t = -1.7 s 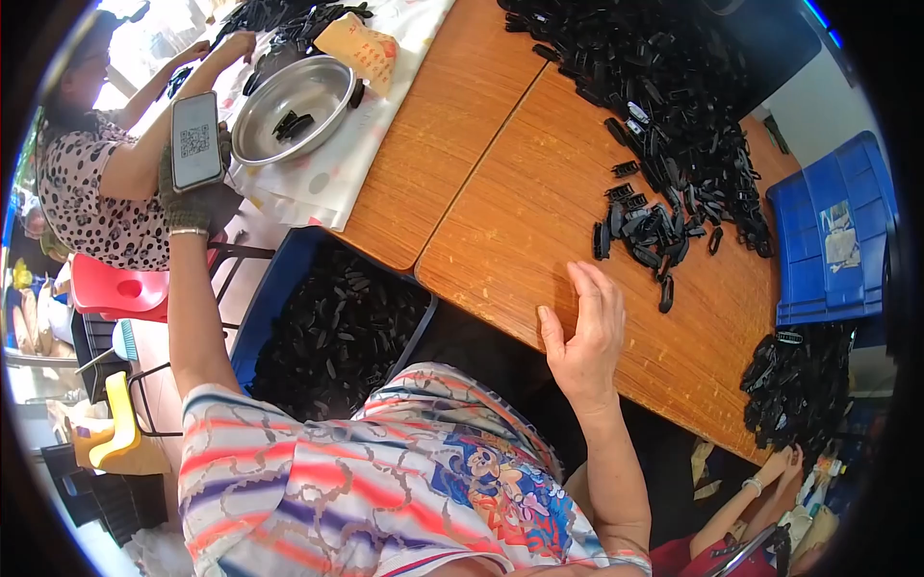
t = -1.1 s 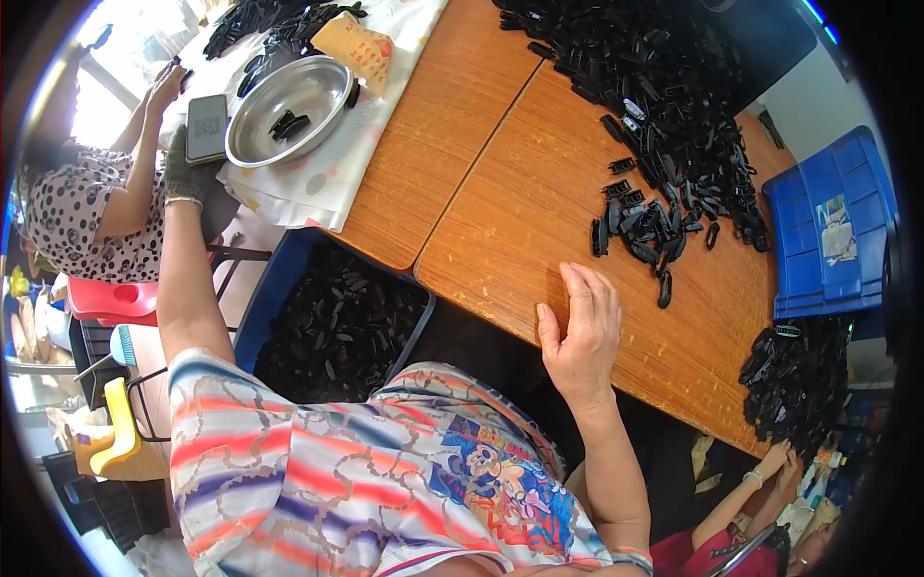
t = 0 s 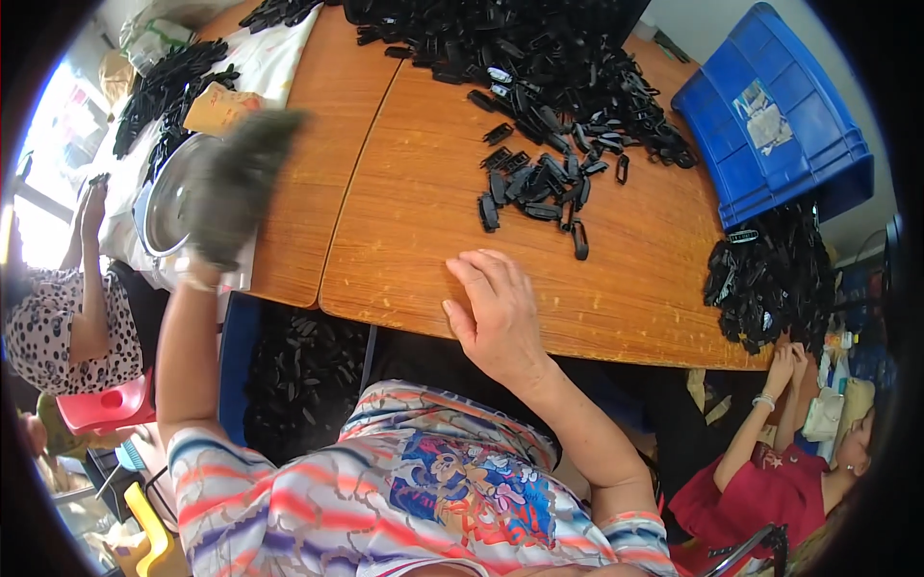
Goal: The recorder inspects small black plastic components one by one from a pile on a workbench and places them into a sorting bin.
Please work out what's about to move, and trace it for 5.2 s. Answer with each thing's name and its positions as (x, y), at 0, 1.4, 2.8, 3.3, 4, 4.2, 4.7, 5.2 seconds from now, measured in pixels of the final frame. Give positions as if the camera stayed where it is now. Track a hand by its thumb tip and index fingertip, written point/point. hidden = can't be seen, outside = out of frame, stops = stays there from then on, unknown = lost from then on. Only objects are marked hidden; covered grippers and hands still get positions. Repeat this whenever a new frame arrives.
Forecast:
black plastic toothed clip piece: (488, 212) (524, 235) hidden hidden hidden hidden hidden hidden
black plastic clip frame: (580, 239) (547, 242) hidden hidden hidden hidden hidden hidden
black plastic toothed clip piece: hidden (497, 185) (497, 185) (497, 185) (495, 193) (490, 199) (532, 258) (529, 267)
black plastic clip frame: hidden (569, 217) (569, 217) (571, 234) (573, 257) (574, 249) (563, 264) (544, 282)
left hand: (284, 152)/(300, 124) (516, 248)/(519, 228) (506, 284)/(510, 270) (334, 326)/(335, 298) (490, 195)/(485, 180) (482, 206)/(480, 190) (524, 267)/(527, 254) (519, 282)/(524, 260)
right hand: (456, 300)/(459, 258) (538, 258)/(545, 243) (486, 291)/(509, 262) (539, 241)/(555, 224) (567, 258)/(572, 239) (569, 255)/(576, 239) (555, 276)/(562, 259) (529, 293)/(546, 272)

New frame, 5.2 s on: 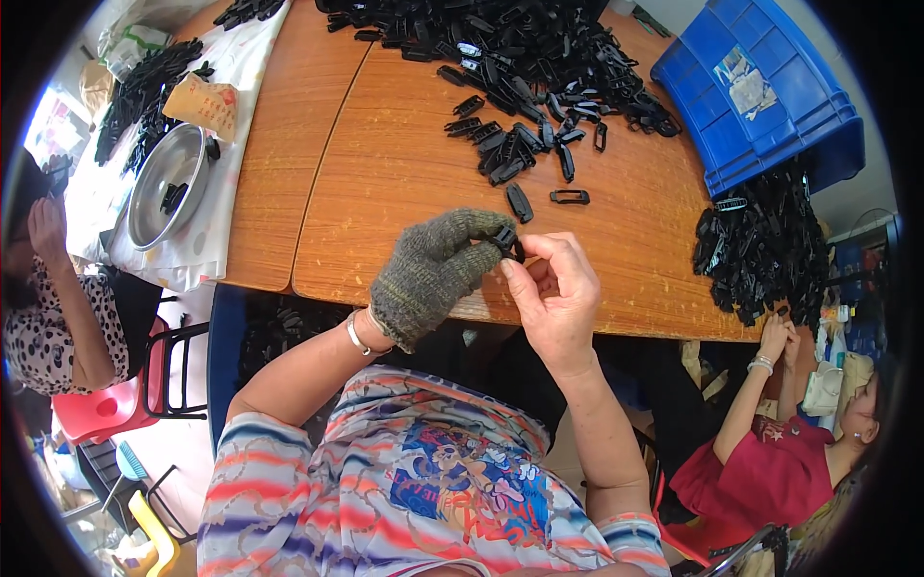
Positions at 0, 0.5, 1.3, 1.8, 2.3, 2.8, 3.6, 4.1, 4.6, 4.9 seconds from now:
black plastic toothed clip piece: (518, 203) (518, 203) (524, 209) (517, 222) (514, 229) (509, 251) hidden hidden hidden hidden
black plastic clip frame: (569, 196) (569, 196) (572, 206) (546, 239) (533, 242) (520, 254) hidden hidden hidden hidden
black plastic clip frame: (566, 163) (566, 163) (566, 163) (566, 163) (566, 163) (566, 163) (569, 192) (570, 188) (563, 215) (573, 212)
black plastic toothed clip piece: hidden hidden hidden (508, 172) (508, 172) (508, 172) (508, 172) (508, 172) (546, 191) (549, 192)
left hand: (493, 254)/(498, 231) (479, 282)/(481, 274) (503, 202)/(525, 186) (510, 238)/(511, 222) (503, 245)/(512, 222) (506, 268)/(515, 235) (325, 244)/(321, 217) (505, 181)/(513, 161) (520, 196)/(530, 182) (533, 195)/(543, 182)
right hand: (505, 265)/(521, 242) (455, 291)/(481, 259) (576, 211)/(577, 193) (531, 254)/(540, 243) (520, 259)/(533, 242) (513, 268)/(524, 251) (558, 203)/(573, 199) (553, 193)/(560, 181) (555, 227)/(565, 212) (567, 221)/(575, 203)

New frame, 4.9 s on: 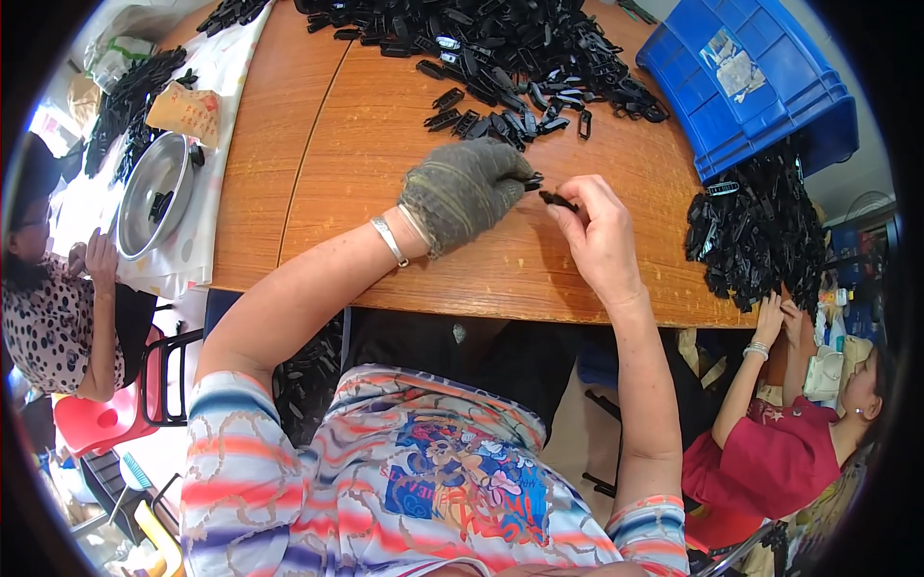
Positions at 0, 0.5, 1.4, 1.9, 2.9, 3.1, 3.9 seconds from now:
black plastic clip frame: (559, 202) (542, 194) hidden hidden hidden hidden hidden
black plastic toothed clip piece: hidden hidden (488, 147) (488, 147) (503, 175) (508, 176) (530, 181)
black plastic clip frame: hidden hidden hidden hidden (551, 143) (552, 155) (541, 192)
left hand: (517, 186)/(527, 172) (521, 197)/(524, 175) (512, 212)/(520, 193) (322, 298)/(318, 286) (489, 177)/(487, 161) (483, 169)/(495, 160) (521, 196)/(531, 180)
right hand: (553, 211)/(560, 193) (531, 205)/(537, 174) (503, 232)/(521, 209) (419, 295)/(432, 253) (553, 146)/(557, 127) (557, 160)/(568, 146) (531, 207)/(542, 184)

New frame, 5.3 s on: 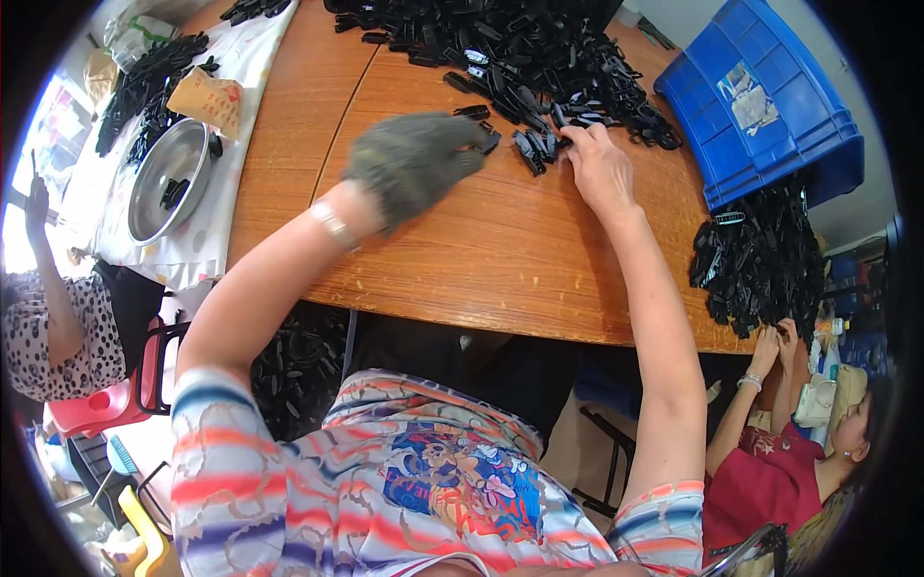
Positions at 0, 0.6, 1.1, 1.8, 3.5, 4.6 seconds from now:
black plastic toothed clip piece: (489, 141) (473, 177) (485, 176) (486, 220) hidden hidden
black plastic clip frame: (564, 143) (546, 195) (546, 207) (504, 230) hidden hidden
left hand: (477, 159)/(470, 138) (460, 175)/(454, 161) (478, 183)/(482, 162) (484, 234)/(486, 210) (326, 327)/(326, 320) (453, 176)/(463, 161)
right hand: (570, 148)/(568, 135) (549, 194)/(554, 192) (542, 213)/(546, 201) (495, 243)/(506, 222) (431, 303)/(442, 270) (584, 148)/(599, 140)

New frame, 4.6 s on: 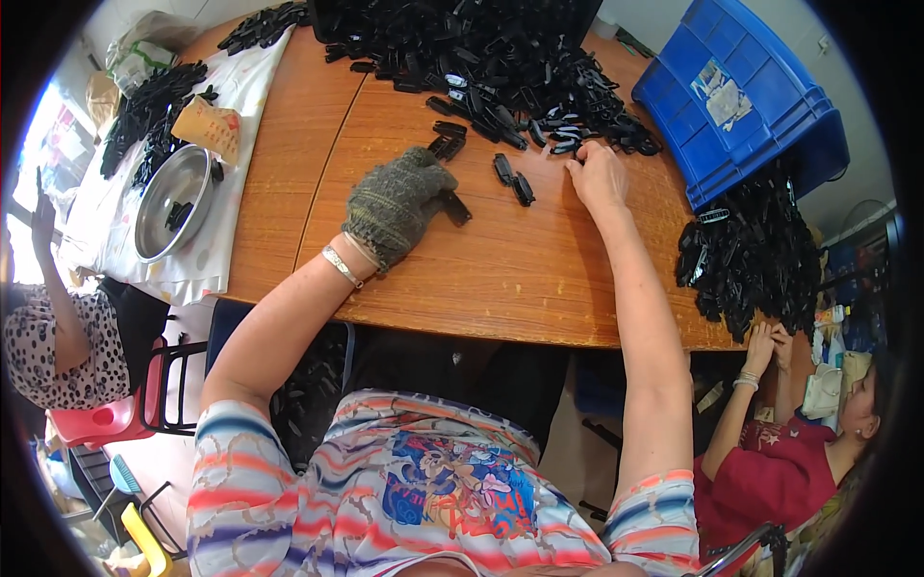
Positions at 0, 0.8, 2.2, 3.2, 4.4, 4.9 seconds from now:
black plastic clip frame: (577, 154) (522, 237) (484, 254) hidden hidden hidden
black plastic toothed clip piece: hidden (437, 196) (476, 243) hidden hidden hidden
black plastic toothed clip piece: (456, 209) (473, 205) (473, 205) (473, 205) (483, 202) (486, 200)
left hand: (437, 196)/(445, 181) (436, 204)/(423, 189) (469, 258)/(475, 229) (359, 253)/(353, 228) (478, 211)/(478, 193) (481, 207)/(483, 195)
right hand: (565, 161)/(579, 152) (510, 238)/(525, 222) (481, 267)/(489, 247) (561, 183)/(561, 169) (547, 213)/(542, 207) (538, 230)/(539, 214)

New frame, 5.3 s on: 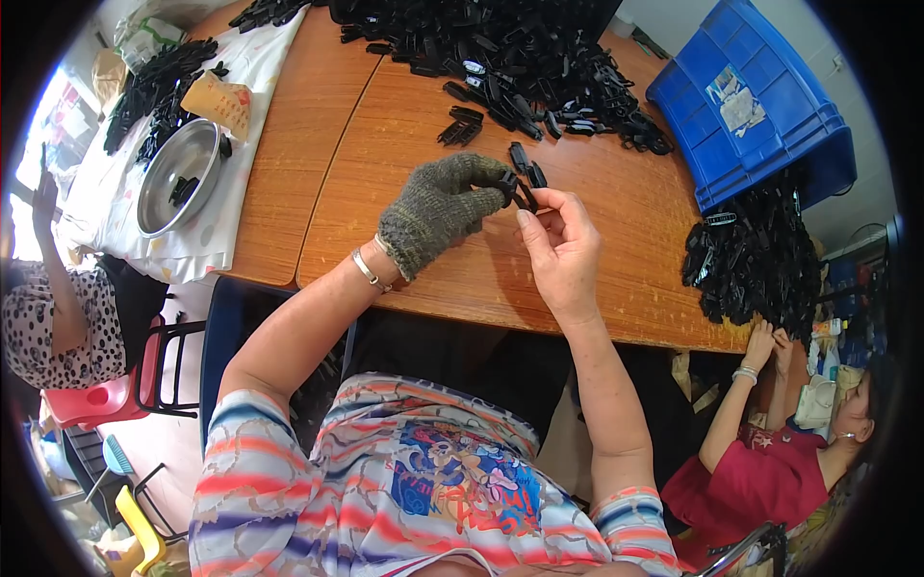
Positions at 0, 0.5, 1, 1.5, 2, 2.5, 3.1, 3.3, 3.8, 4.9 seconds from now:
black plastic clip frame: hidden hidden hidden hidden hidden (550, 120) (556, 192) (564, 206) (515, 206) hidden
black plastic toothed clip piece: hidden hidden hidden hidden hidden hidden hidden (426, 176) (486, 204) hidden
left hand: (499, 196)/(503, 183) (501, 197)/(504, 182) (500, 201)/(505, 187) (495, 219)/(501, 214) (311, 297)/(311, 274) (466, 130)/(450, 117) (443, 174)/(446, 153) (428, 191)/(437, 165) (480, 206)/(486, 189) (483, 246)/(491, 225)
right hand: (519, 215)/(527, 199) (517, 219)/(524, 202) (514, 219)/(524, 203) (490, 239)/(506, 210) (436, 266)/(447, 247) (547, 124)/(555, 113) (568, 190)/(568, 184) (566, 212)/(569, 196) (509, 222)/(517, 208) (480, 252)/(503, 220)

